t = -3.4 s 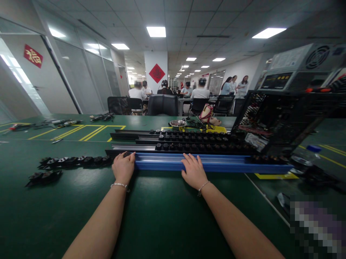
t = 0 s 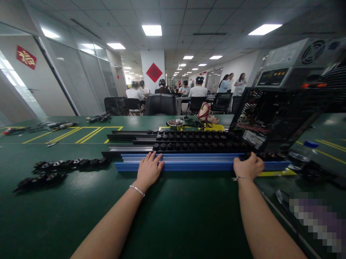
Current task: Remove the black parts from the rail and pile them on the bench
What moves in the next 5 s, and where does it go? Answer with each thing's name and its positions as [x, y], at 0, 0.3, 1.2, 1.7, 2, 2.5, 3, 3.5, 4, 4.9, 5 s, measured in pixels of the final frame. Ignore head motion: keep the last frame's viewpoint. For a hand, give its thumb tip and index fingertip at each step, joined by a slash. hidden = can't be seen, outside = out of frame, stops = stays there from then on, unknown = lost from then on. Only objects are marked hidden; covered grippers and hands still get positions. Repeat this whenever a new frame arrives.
small black plastic part: [244, 157] [244, 156] [238, 157] [233, 156] [231, 157] [230, 156] [227, 157] [223, 157] [218, 157] [212, 158] [211, 158]
right hand: [238, 158]/[250, 153] [240, 158]/[246, 154] [233, 158]/[237, 154] [229, 157]/[233, 154] [227, 157]/[230, 154] [226, 157]/[229, 154] [223, 157]/[226, 154] [219, 157]/[221, 155] [214, 157]/[217, 156] [207, 158]/[211, 156] [208, 157]/[211, 158]

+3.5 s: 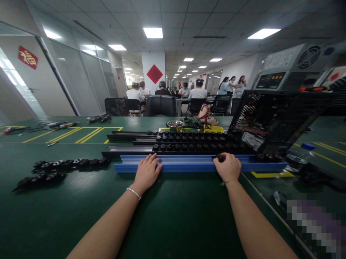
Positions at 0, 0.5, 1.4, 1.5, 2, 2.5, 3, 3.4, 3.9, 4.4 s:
small black plastic part: [221, 158] [216, 158] [210, 159] [209, 159] [208, 159] [207, 159] [205, 158] [203, 158] [201, 158] [199, 158]
right hand: [217, 158]/[220, 157] [213, 158]/[215, 157] [206, 159]/[210, 157] [206, 158]/[209, 159] [204, 159]/[207, 160] [202, 158]/[206, 160] [201, 159]/[206, 162] [199, 158]/[204, 162] [198, 159]/[203, 162] [197, 159]/[201, 162]

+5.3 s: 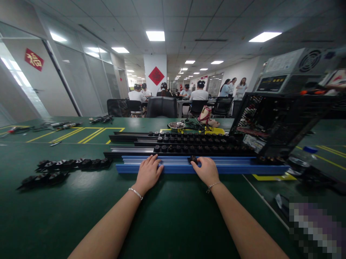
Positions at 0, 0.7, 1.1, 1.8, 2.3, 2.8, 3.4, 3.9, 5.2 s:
small black plastic part: [193, 160] [190, 160] [188, 160] [184, 160] [182, 160] [181, 160] [178, 159] [175, 159] [164, 159]
left hand: [163, 166]/[162, 161] [162, 166]/[162, 159] [164, 168]/[164, 159] [165, 169]/[164, 159] [164, 170]/[164, 159] [165, 173]/[169, 161] stops
right hand: [193, 162]/[196, 164] [191, 162]/[192, 164] [190, 163]/[191, 164] [187, 165]/[188, 163] [185, 166]/[186, 162] [183, 167]/[184, 162] [180, 169]/[181, 161] [177, 171]/[177, 162] [169, 173]/[169, 163]

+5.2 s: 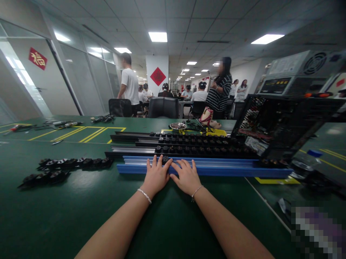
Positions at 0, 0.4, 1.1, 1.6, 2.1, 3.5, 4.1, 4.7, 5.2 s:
small black plastic part: [166, 160] [164, 160] [159, 159] [156, 160] [149, 159] [143, 159] hidden hidden [138, 159]
left hand: [169, 173]/[171, 160] [168, 172]/[170, 161] [170, 169]/[165, 159] [168, 168]/[160, 157] [162, 165]/[154, 156] [156, 163]/[148, 155] unknown
right hand: [171, 174]/[171, 164] [179, 170]/[181, 166] stops

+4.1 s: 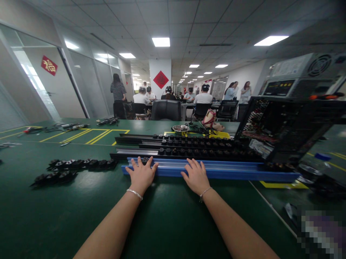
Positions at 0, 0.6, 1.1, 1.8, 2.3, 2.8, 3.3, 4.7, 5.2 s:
small black plastic part: hidden hidden [141, 161] [138, 160] [134, 159] [132, 159] [129, 159] [85, 172] [85, 170]
right hand: [183, 172]/[184, 169] [182, 172]/[184, 169] [182, 172]/[184, 169] [182, 172]/[184, 169] [182, 172]/[184, 169] [182, 172]/[184, 169] [183, 172]/[184, 169] [183, 172]/[183, 169] [222, 160]/[225, 155]

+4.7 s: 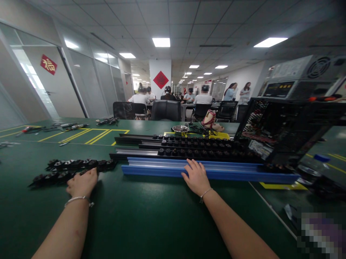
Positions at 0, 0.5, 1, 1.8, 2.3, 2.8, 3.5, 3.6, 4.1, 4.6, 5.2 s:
small black plastic part: [268, 168] [268, 168] [262, 168] [257, 169] [256, 168] [254, 168] [249, 168] [249, 168] [245, 167] [239, 167] [234, 167]
left hand: [96, 167]/[92, 171] [92, 167]/[92, 168] [89, 163]/[86, 157] [176, 170]/[171, 161] stops
right hand: [183, 173]/[184, 169] [222, 161]/[225, 156] [253, 166]/[264, 163] [254, 167]/[260, 163] [251, 167]/[257, 163] [250, 167]/[252, 164] [245, 166]/[246, 164] [245, 166]/[246, 164] [240, 165]/[242, 165] [234, 165]/[236, 165] [229, 165]/[231, 165]

